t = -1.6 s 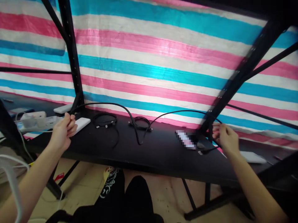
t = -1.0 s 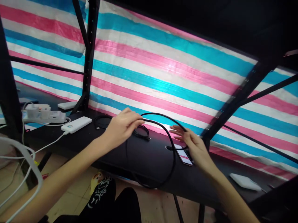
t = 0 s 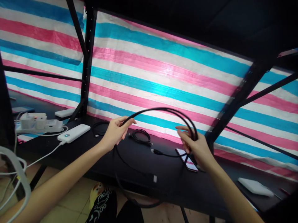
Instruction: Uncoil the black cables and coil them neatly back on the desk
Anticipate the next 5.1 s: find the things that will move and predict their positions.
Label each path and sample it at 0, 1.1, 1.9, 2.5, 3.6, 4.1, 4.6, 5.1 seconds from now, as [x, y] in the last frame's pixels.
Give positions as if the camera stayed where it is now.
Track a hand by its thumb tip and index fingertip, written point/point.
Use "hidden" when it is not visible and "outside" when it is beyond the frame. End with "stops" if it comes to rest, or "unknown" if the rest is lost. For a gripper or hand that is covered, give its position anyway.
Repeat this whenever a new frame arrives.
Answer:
black cable: [154, 149] [158, 124] [149, 138] [144, 128] [123, 172] [105, 173] [178, 192] [167, 166]
left hand: [136, 120]/[136, 123] [136, 123]/[133, 130] [122, 113]/[123, 121] [86, 99]/[89, 101] [84, 102]/[86, 102] [78, 101]/[81, 103] [145, 118]/[145, 128] [172, 136]/[165, 153]
right hand: [180, 129]/[178, 126] [194, 117]/[185, 121] [181, 119]/[177, 124] [201, 124]/[199, 125] unknown

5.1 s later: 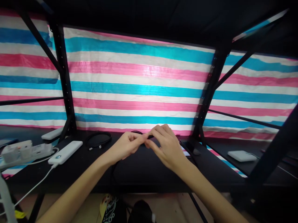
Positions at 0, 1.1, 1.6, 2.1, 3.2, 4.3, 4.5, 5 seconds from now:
black cable: [149, 161] [130, 151] [134, 154] [130, 166] [133, 142] [120, 133] [126, 134] [133, 124]
left hand: [148, 134]/[147, 150] [118, 142]/[117, 146] [114, 149]/[114, 153] [117, 137]/[120, 144] [106, 127]/[110, 135] [88, 116]/[95, 123] [97, 121]/[104, 125] [115, 130]/[113, 134]
right hand: [144, 139]/[147, 140] [159, 127]/[156, 133] [170, 122]/[166, 126] [141, 149]/[140, 144] [153, 128]/[152, 134] [150, 138]/[150, 146] [155, 132]/[154, 138] [161, 126]/[159, 132]

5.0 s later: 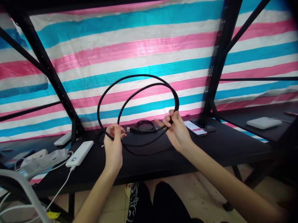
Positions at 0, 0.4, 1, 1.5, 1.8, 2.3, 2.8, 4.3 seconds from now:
black cable: [138, 113] [136, 118] [155, 151] [150, 143] [147, 149] [149, 146] [153, 142] [148, 148]
left hand: [120, 124]/[120, 129] [133, 124]/[137, 128] [146, 132]/[150, 133] [139, 129]/[138, 133] [149, 133]/[147, 145] [138, 128]/[137, 137] [142, 132]/[131, 144] [139, 133]/[141, 142]
right hand: [173, 108]/[171, 115] [164, 117]/[162, 122] [154, 131]/[150, 111] [157, 122]/[160, 120] [152, 138]/[147, 129] [156, 129]/[155, 131] [155, 122]/[160, 129] [150, 130]/[156, 141]

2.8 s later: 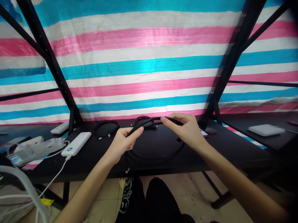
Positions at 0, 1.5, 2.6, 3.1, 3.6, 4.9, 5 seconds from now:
black cable: [155, 139] [148, 145] [155, 147] [150, 129] [144, 120] [144, 132] [143, 131]
left hand: [144, 127]/[131, 139] [140, 128]/[141, 138] [141, 132]/[128, 147] [134, 121]/[128, 134] [135, 115]/[135, 116] [140, 116]/[135, 121] [139, 114]/[134, 120]
right hand: [159, 118]/[164, 126] [153, 127]/[158, 138] [161, 127]/[160, 128] [164, 118]/[171, 127] [155, 115]/[153, 116] [143, 120]/[143, 117] [143, 117]/[143, 118]

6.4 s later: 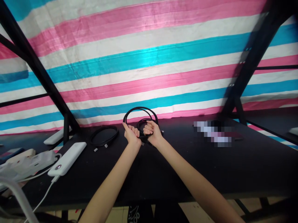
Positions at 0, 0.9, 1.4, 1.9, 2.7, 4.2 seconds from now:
black cable: [141, 124] [143, 119] [143, 122] [147, 122] [149, 126] [147, 126]
black cable: [104, 136] [104, 136] [104, 136] [104, 136] [105, 136] [145, 177]
left hand: [124, 122]/[129, 131] [148, 129]/[153, 133] [134, 123]/[132, 121] [138, 117]/[138, 118] [120, 130]/[117, 127] [27, 165]/[39, 167]
right hand: [146, 120]/[155, 128] [150, 116]/[159, 126] [154, 113]/[158, 118] [156, 118]/[155, 119] [159, 123]/[161, 121] [259, 209]/[230, 191]

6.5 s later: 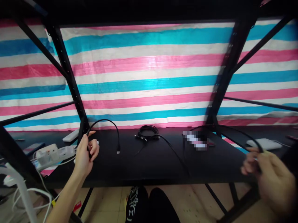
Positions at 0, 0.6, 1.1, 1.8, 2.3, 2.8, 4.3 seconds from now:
black cable: [163, 142] [142, 132] [149, 139] [162, 135] [168, 134] [155, 132] [165, 139]
left hand: [90, 134]/[96, 132] [93, 134]/[97, 126] [109, 149]/[115, 153] [148, 143]/[150, 149] [146, 144]/[149, 147] [125, 123]/[126, 127] [151, 138]/[151, 138]
right hand: [260, 152]/[250, 152] [201, 141]/[203, 144] [198, 137]/[193, 135] [184, 149]/[178, 147] [179, 141]/[182, 135] [186, 136]/[188, 137] [170, 133]/[170, 134]

